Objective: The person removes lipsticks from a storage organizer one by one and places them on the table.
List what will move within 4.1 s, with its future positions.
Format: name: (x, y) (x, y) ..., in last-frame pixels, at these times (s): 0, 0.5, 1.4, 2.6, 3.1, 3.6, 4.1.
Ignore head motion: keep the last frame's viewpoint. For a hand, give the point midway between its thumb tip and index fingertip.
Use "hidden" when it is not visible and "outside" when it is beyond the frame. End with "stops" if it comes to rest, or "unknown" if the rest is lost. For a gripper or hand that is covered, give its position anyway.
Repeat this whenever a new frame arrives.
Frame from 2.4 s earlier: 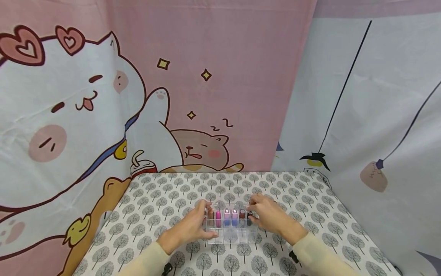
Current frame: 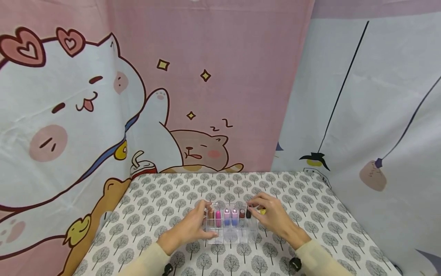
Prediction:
black lipstick: (249, 213) (249, 210) (261, 200) (281, 196) (283, 202) (281, 207) (280, 209)
right hand: (254, 208) (256, 204) (270, 194) (290, 190) (290, 197) (288, 201) (287, 203)

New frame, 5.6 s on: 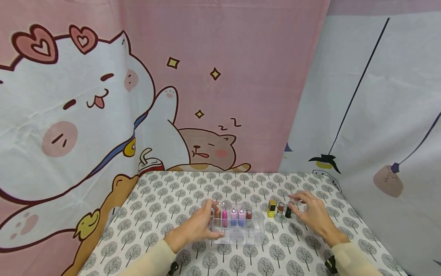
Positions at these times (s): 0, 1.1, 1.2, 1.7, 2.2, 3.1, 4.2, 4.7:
right hand: (294, 203) (281, 207) (278, 208) (264, 212) (257, 215) stops

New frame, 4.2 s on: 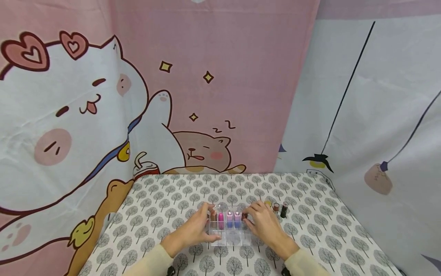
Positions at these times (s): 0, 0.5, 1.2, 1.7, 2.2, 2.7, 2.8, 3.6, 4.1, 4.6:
red-brown lipstick with clear base: (245, 217) (245, 215) (246, 211) (247, 208) (249, 206) (255, 202) (257, 201) (267, 197) (279, 191) (290, 188)
right hand: (248, 218) (250, 215) (251, 211) (253, 209) (254, 206) (260, 202) (261, 202) (273, 198) (284, 192) (295, 189)

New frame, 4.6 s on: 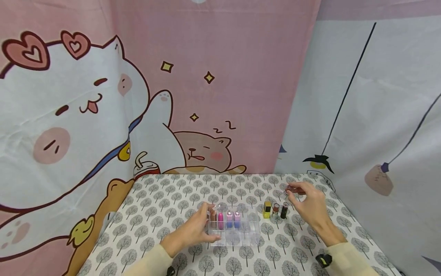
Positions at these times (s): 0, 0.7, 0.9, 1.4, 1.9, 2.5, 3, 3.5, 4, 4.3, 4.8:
red-brown lipstick with clear base: (290, 189) (299, 192) (301, 194) (299, 200) (297, 204) (294, 208) stops
right hand: (295, 189) (302, 192) (304, 194) (303, 200) (301, 204) (300, 207) (300, 208) (299, 207) (300, 206) (299, 205) (295, 202)

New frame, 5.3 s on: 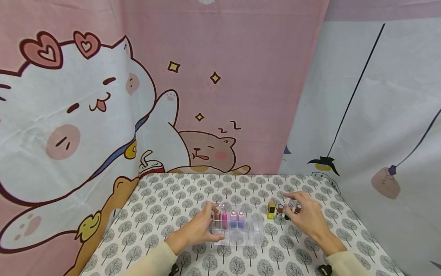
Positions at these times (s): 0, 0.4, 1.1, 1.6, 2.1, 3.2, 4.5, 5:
right hand: (290, 202) (282, 203) (266, 207) (259, 208) (252, 212) (246, 217) stops

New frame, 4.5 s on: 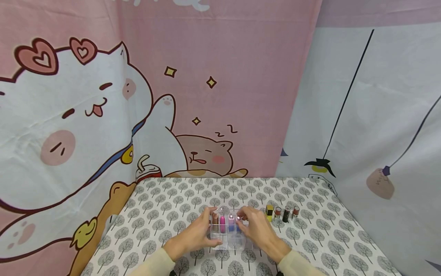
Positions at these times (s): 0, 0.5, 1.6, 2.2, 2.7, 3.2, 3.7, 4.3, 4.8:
pink and blue gradient lipstick: (239, 223) (239, 221) (242, 215) (250, 213) (260, 211) (265, 209) (271, 213) (271, 219) (270, 222)
right hand: (243, 220) (244, 218) (248, 212) (256, 208) (266, 207) (272, 205) (277, 208) (276, 214) (275, 218)

